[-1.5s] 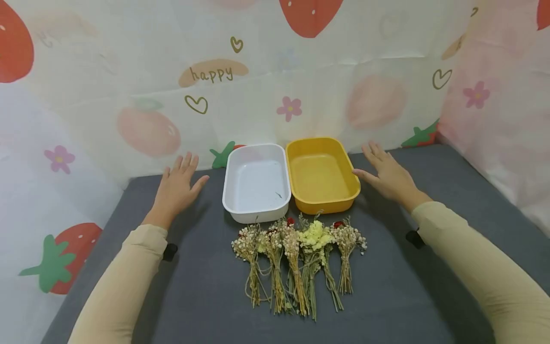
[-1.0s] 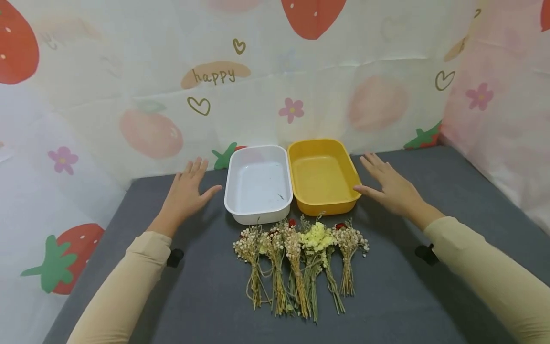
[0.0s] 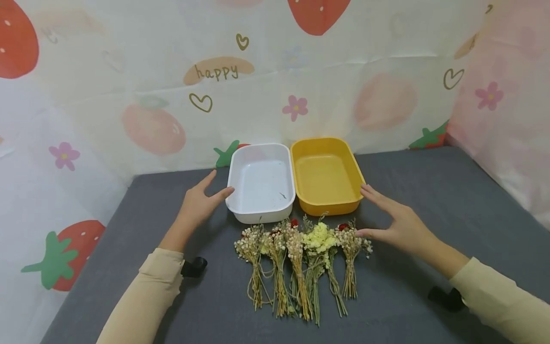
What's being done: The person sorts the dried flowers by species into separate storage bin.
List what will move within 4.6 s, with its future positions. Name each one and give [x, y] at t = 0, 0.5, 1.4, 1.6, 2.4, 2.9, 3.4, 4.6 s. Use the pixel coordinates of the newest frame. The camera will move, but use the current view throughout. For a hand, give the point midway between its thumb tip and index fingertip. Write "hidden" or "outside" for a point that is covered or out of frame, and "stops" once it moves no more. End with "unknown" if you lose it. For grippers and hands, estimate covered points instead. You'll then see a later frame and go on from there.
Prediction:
short cream dried flower bunch with red bloom: [351, 255] [351, 255] [351, 255] [351, 255] [351, 254] [349, 253] [353, 251] [346, 207]
left hand: [225, 177] [227, 183] [229, 187] stops
right hand: [348, 208] [345, 220] [347, 240] [348, 242] [344, 253] [337, 256] [338, 258] [334, 217]

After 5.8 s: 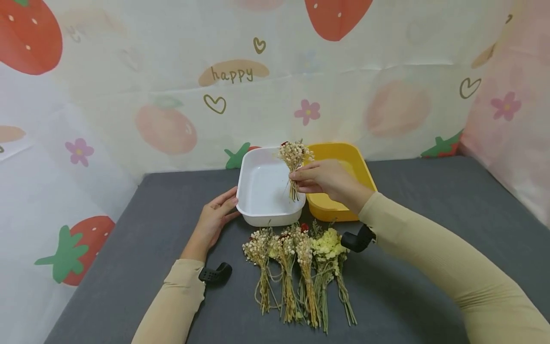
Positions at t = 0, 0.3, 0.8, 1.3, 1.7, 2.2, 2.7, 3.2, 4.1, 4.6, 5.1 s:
short cream dried flower bunch with red bloom: [294, 166] [277, 159] [261, 163] [260, 178] [263, 183] [261, 187] stops
right hand: [287, 176] [272, 168] [257, 170] [257, 183] [259, 189] [259, 191] [260, 192] [259, 182] [291, 195] [308, 212] [320, 228]

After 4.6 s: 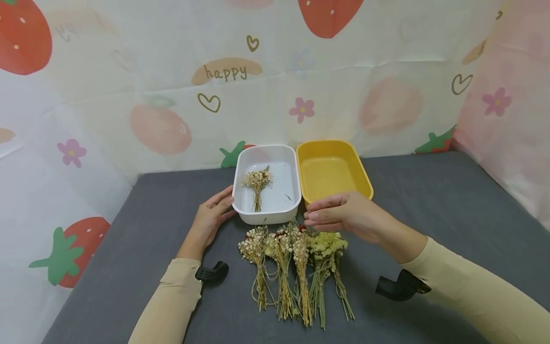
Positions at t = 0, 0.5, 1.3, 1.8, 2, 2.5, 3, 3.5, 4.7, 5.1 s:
long cream dried flower bunch with red blooms: [302, 270] [302, 270] [302, 270] [302, 270] [302, 271] [299, 273] [296, 271] [297, 268] [299, 229] [289, 196]
right hand: [303, 209] [315, 225] [309, 254] [304, 261] [302, 262] [296, 269] [294, 268] [294, 267] [294, 229] [286, 202]

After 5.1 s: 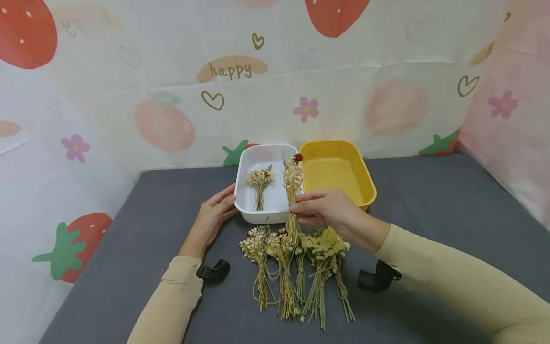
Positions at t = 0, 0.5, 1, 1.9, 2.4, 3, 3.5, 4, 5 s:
long cream dried flower bunch with red blooms: [292, 196] [279, 174] [271, 168] [258, 178] [255, 185] stops
right hand: [289, 202] [275, 181] [266, 174] [256, 181] [253, 190] [252, 180] [253, 177] [278, 191] [317, 235]

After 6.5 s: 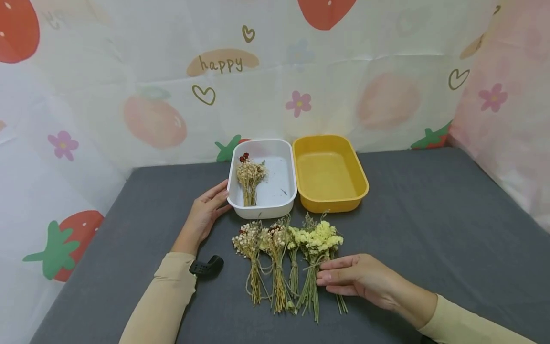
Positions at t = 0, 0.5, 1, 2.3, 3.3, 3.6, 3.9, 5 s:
yellow dried flower bunch with green stems: [315, 259] [315, 259] [314, 260] [313, 258] [324, 213] [325, 203] [329, 182] [320, 166]
right hand: [314, 264] [310, 262] [307, 270] [300, 265] [314, 222] [316, 211] [321, 188] [313, 175]

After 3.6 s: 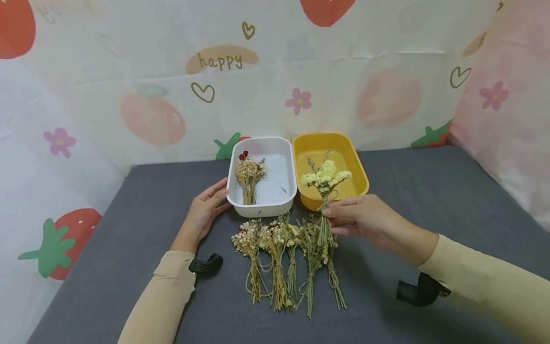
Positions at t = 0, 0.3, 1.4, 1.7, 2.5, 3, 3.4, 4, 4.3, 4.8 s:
yellow dried flower bunch with green stems: [326, 201] [329, 180] [320, 164] [315, 170] [315, 174] stops
right hand: [317, 209] [321, 187] [313, 173] [309, 177] [307, 179] [310, 179] [313, 170] [320, 188] [325, 206] [325, 230]

